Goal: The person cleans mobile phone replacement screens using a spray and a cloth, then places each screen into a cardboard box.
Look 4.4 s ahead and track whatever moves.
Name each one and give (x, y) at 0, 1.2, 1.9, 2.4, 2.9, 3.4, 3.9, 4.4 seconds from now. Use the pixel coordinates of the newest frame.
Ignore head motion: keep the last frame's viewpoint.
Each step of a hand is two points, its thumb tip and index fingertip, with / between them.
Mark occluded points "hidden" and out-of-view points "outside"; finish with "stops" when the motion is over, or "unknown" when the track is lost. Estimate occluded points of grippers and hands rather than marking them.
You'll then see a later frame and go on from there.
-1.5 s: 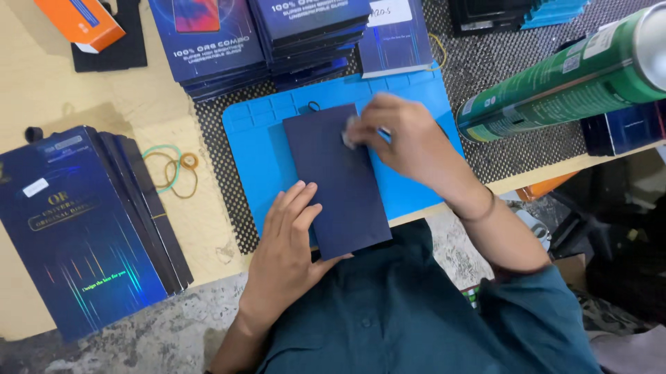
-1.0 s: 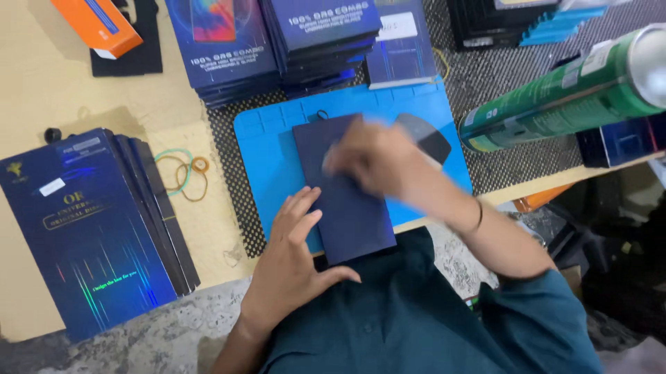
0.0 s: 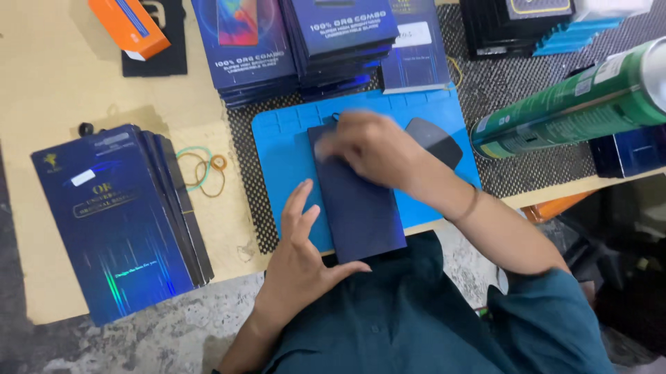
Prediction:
plain dark blue inner box: (357, 192) (364, 192) (360, 187) (360, 188) (376, 183) stops
small white cloth: (322, 149) (370, 154) (369, 238) (407, 233) (404, 241) (355, 257) (351, 254) (445, 210)
left hand: (369, 265)/(321, 208) (372, 265)/(334, 208) (370, 263)/(336, 209) (368, 259)/(352, 205) (360, 215)/(366, 193) (342, 209)/(359, 191) (344, 209)/(357, 191) (332, 208)/(357, 193)
right hand: (327, 153)/(323, 164) (375, 156)/(373, 165) (380, 234)/(364, 244) (419, 237)/(404, 239) (411, 245)/(395, 249) (361, 261)/(353, 261) (359, 263)/(344, 257) (449, 218)/(451, 211)

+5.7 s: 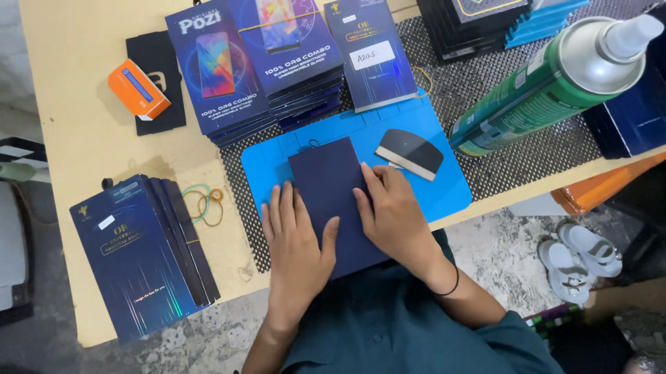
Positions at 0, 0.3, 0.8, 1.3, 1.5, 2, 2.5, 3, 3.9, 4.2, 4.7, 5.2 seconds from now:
plain dark blue inner box: (339, 206) (342, 215) (363, 237) (360, 244) (362, 242) (361, 240) (366, 241) (367, 247) (367, 241) (367, 240) (361, 234) (370, 236)
small white cloth: hidden (394, 204) (412, 206) (395, 243) (418, 230) (395, 239) (463, 233) (411, 249) (346, 265) (334, 274) (372, 197) (403, 137)
left hand: (336, 218)/(299, 190) (329, 238)/(295, 206) (332, 255)/(328, 239) (344, 265)/(333, 244) (336, 260)/(331, 241) (334, 261)/(332, 241) (338, 257)/(331, 242) (356, 280)/(336, 248) (332, 273)/(330, 244) (340, 271)/(330, 244) (326, 250)/(326, 233) (322, 247)/(326, 233)
right hand: (356, 191)/(361, 164) (373, 212)/(383, 184) (412, 230)/(417, 221) (388, 262)/(383, 263) (404, 252)/(395, 252) (379, 263)/(375, 256) (458, 251)/(468, 242) (389, 272)/(395, 275) (321, 310)/(311, 291) (319, 301)/(318, 293) (421, 241)/(403, 239) (385, 242)/(382, 180)

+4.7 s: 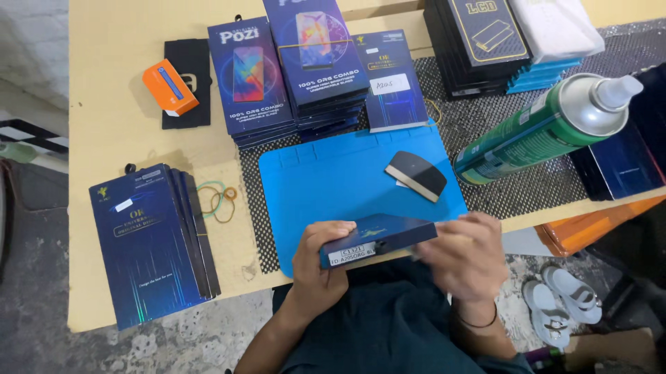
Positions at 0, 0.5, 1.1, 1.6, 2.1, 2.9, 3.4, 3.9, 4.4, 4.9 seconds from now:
plain dark blue inner box: (377, 238) (384, 241) (387, 262) (386, 264) (408, 283) (445, 259) (468, 257) (454, 246) (367, 262) (360, 268)
blue box sleeve labelled A20S: (389, 80) (389, 80) (389, 80) (389, 80) (389, 80) (402, 93) (413, 194) (400, 188) (242, 150) (246, 156)
small white cloth: (383, 210) (415, 158) stops
left hand: (341, 250)/(344, 234) (340, 245)/(345, 233) (311, 288)/(287, 234) (187, 253)/(121, 250) (320, 210)/(304, 176) (391, 140)/(393, 126) (411, 210)/(364, 181) (393, 208)/(367, 183) (243, 179)/(169, 165) (238, 180)/(163, 164)
right hand: (433, 248)/(416, 246) (395, 250)/(398, 191) (414, 280)/(390, 250) (420, 272)/(389, 253) (446, 302)/(410, 270) (463, 256)/(453, 242) (485, 247)/(479, 233) (467, 236)/(465, 225) (375, 253)/(385, 203) (366, 258)/(372, 212)

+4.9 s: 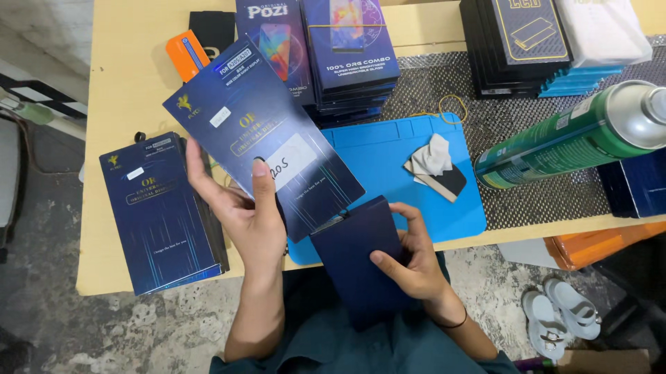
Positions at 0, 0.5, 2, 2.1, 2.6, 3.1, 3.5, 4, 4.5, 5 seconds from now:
plain dark blue inner box: (366, 263) (362, 264) (377, 281) (372, 279) (373, 242) (374, 198) (376, 183) hidden hidden hidden
blue box sleeve labelled A20S: (264, 139) (286, 142) (370, 181) (370, 177) (379, 162) (387, 138) (371, 192) (357, 164) (349, 186) (353, 197)
left hand: (254, 163)/(180, 139) (283, 166)/(211, 138) (355, 209)/(321, 163) (356, 206)/(322, 161) (343, 196)/(336, 182) (350, 185)/(349, 167) (348, 205)/(337, 197) (350, 210)/(319, 175) (341, 215)/(320, 195) (336, 210)/(327, 211)
right hand: (373, 254)/(384, 208) (369, 255)/(379, 214) (419, 228)/(401, 210) (406, 229)/(392, 213) (421, 197)/(422, 194) (411, 184)/(415, 180) (388, 197)/(398, 192) (391, 206)/(395, 183) (384, 217)/(385, 200) (428, 167)/(452, 139)

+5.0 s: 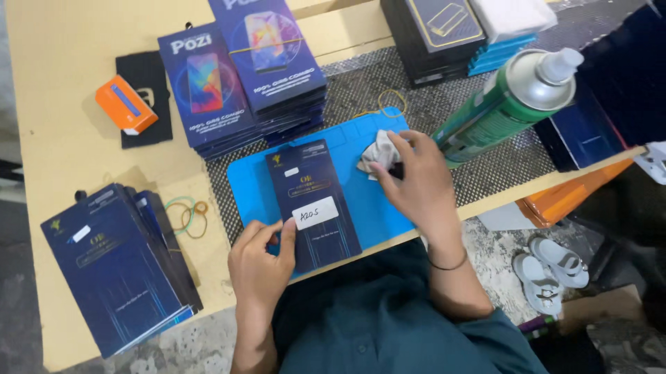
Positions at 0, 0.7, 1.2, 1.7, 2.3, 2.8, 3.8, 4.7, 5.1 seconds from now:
small white cloth: (380, 153) (505, 128) (555, 50) (419, 171) (327, 254) (301, 249) (290, 274) (273, 183) (293, 181)
left hand: (293, 224)/(287, 227) (281, 219)/(280, 241) (288, 219)/(285, 237) (278, 234)/(278, 258) (274, 236)/(279, 234) (267, 232)/(276, 226) (250, 233)/(259, 243) (249, 235)/(257, 251) (253, 236)/(259, 254)
right hand: (374, 164)/(390, 133) (502, 138)/(508, 128) (564, 56)/(563, 40) (522, 118)/(517, 98) (334, 244)/(330, 254) (311, 249)/(305, 260) (297, 270)/(294, 279) (275, 194)/(287, 193) (302, 184)/(301, 189)

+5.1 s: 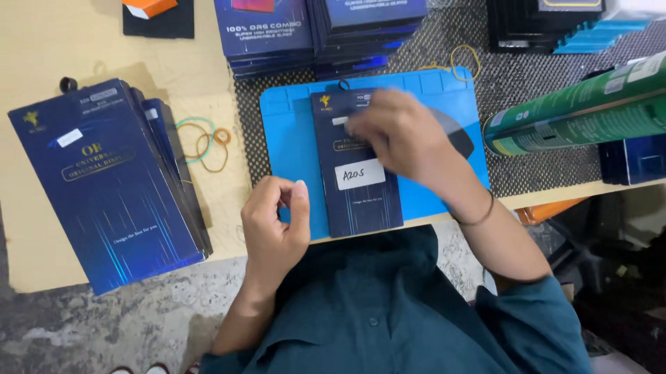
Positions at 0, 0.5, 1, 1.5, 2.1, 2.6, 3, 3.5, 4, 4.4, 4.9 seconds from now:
small white cloth: (349, 125) (370, 143) (389, 145) (404, 204) (388, 143) (387, 155) (366, 203) (370, 201) (353, 213) (338, 222) (395, 223)
left hand: (300, 181)/(300, 204) (316, 185)/(310, 207) (311, 186)/(311, 210) (317, 195)/(324, 182) (326, 192)/(337, 187) (312, 191)/(330, 175) (331, 190)/(342, 170) (331, 191)/(340, 169) (323, 192)/(338, 169) stops
right hand: (356, 131)/(353, 136) (368, 151)/(365, 154) (393, 150)/(392, 154) (402, 228)/(394, 210) (389, 154)/(386, 155) (389, 164)/(384, 166) (370, 211)/(365, 220) (362, 209)/(365, 213) (332, 229)/(334, 235) (336, 221)/(339, 227) (395, 229)/(393, 233)

